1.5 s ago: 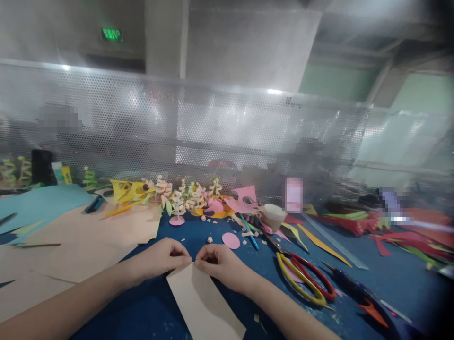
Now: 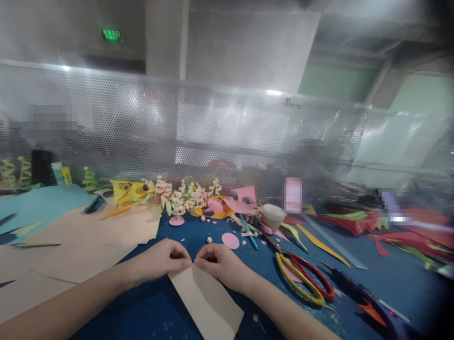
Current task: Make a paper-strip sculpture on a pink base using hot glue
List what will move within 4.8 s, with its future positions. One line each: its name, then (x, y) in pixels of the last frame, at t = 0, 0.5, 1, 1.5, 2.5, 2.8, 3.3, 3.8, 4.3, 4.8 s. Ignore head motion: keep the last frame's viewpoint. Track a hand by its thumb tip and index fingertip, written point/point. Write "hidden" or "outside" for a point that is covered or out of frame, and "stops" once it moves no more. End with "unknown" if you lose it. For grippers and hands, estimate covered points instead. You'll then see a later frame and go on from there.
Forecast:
pale peach paper sheet / rolled stick: (206, 300) (206, 297) (204, 295) (206, 294) (205, 292) (202, 284) (204, 287) stops
left hand: (193, 263)/(192, 271) (194, 258)/(190, 272) (190, 263)/(190, 267) (192, 264)/(190, 272) (194, 264)/(191, 272) (193, 259)/(190, 266) (194, 263)/(190, 276) (196, 267)/(190, 274) (194, 277)/(190, 277) (194, 277)/(191, 276)
right hand: (194, 262)/(197, 269) (194, 263)/(196, 269) (194, 259)/(197, 270) (194, 264)/(197, 269) (194, 261)/(199, 269) (199, 245)/(205, 267) (196, 262)/(199, 269) (194, 261)/(200, 270) (193, 264)/(198, 271) (193, 264)/(201, 272)

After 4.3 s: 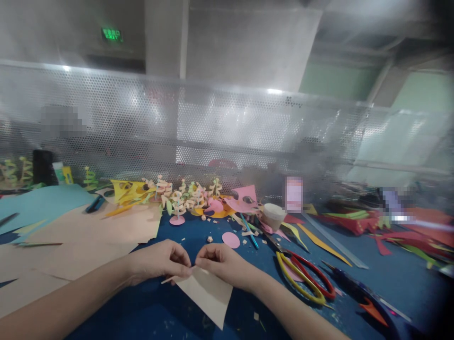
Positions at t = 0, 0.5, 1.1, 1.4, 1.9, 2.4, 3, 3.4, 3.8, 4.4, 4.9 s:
pale peach paper sheet / rolled stick: (206, 288) (206, 288) (205, 281) (203, 277) (201, 280) (201, 280) (200, 278) (200, 280) (199, 282) (197, 276) (196, 273)
right hand: (194, 263)/(199, 270) (194, 263)/(202, 271) (205, 238)/(198, 266) (199, 246)/(202, 265) (196, 262)/(200, 267) (195, 265)/(200, 270) (195, 258)/(200, 267) (194, 265)/(200, 271) (194, 269)/(198, 272) (196, 265)/(201, 269) (195, 262)/(202, 271)

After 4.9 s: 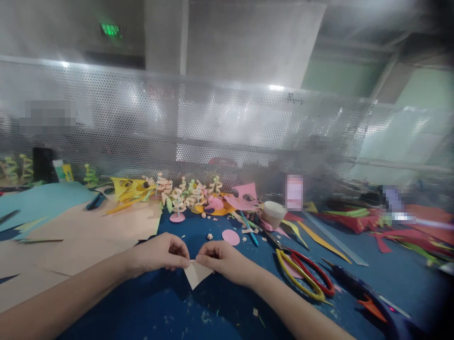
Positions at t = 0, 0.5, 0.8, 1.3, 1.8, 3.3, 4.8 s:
pale peach paper sheet / rolled stick: (196, 269) (194, 268) (194, 267) (194, 264) (192, 258) (189, 268) (208, 258)
left hand: (192, 265)/(189, 267) (193, 264)/(191, 268) (191, 263)/(190, 266) (195, 259)/(189, 264) (193, 253)/(186, 258) (195, 267)/(190, 273) (215, 246)/(214, 250)
right hand: (195, 258)/(202, 267) (194, 261)/(199, 265) (194, 258)/(199, 267) (197, 249)/(197, 267) (197, 247)/(201, 268) (194, 261)/(199, 271) unknown

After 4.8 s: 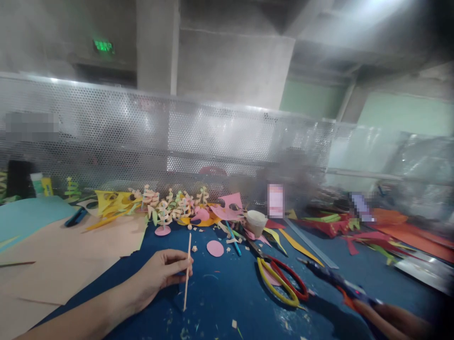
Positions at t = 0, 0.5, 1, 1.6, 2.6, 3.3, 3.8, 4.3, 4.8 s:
pale peach paper sheet / rolled stick: (188, 271) (181, 261) (182, 261) (183, 268) (183, 271) (184, 270) (185, 272) (187, 286) (188, 288)
blue hot glue gun: hidden (235, 247) (222, 272) (220, 275) (222, 275) hidden hidden (314, 287) (314, 287)
left hand: (194, 259)/(195, 262) (186, 251)/(187, 255) (187, 252)/(188, 254) (189, 256)/(192, 259) (192, 258)/(195, 262) (192, 259)/(195, 260) (194, 261)/(197, 264) (197, 275)/(196, 285) (198, 279)/(200, 285)

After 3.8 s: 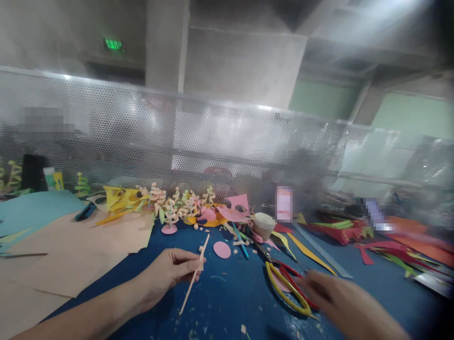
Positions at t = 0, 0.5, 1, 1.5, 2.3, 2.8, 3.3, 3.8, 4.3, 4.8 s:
pale peach paper sheet / rolled stick: (195, 273) (198, 288) (200, 290) (204, 284) (209, 276) (212, 273) (208, 271) (207, 275) (205, 276) (205, 283)
left hand: (204, 262)/(207, 266) (209, 278)/(208, 287) (210, 281)/(212, 287) (210, 279)/(210, 296) (218, 286)/(218, 297) (213, 271)/(216, 293) (213, 272)/(210, 290) (209, 274)/(211, 286) (210, 276)/(208, 287) (212, 279)/(216, 287)

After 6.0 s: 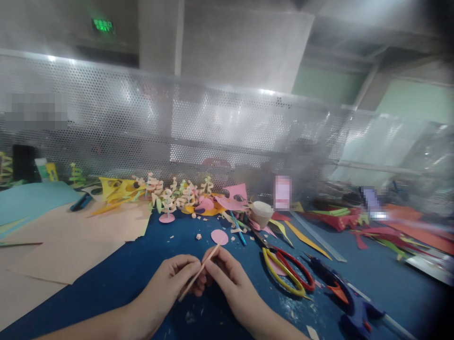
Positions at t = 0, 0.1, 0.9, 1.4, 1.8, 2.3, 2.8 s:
pale peach paper sheet / rolled stick: (199, 272) (205, 272) (212, 257) (213, 256) (211, 267) (212, 261) (203, 271)
left hand: (205, 261)/(208, 280) (205, 261)/(206, 277) (212, 279)/(208, 274) (210, 285)/(207, 285) (210, 286)/(209, 291) (210, 286)/(214, 288) (208, 263)/(208, 283)
right hand: (206, 259)/(205, 267) (212, 253)/(211, 263) (213, 250)/(209, 261) (209, 253)/(208, 265) (208, 256)/(213, 269) (212, 251)/(213, 263) (205, 259)/(200, 270)

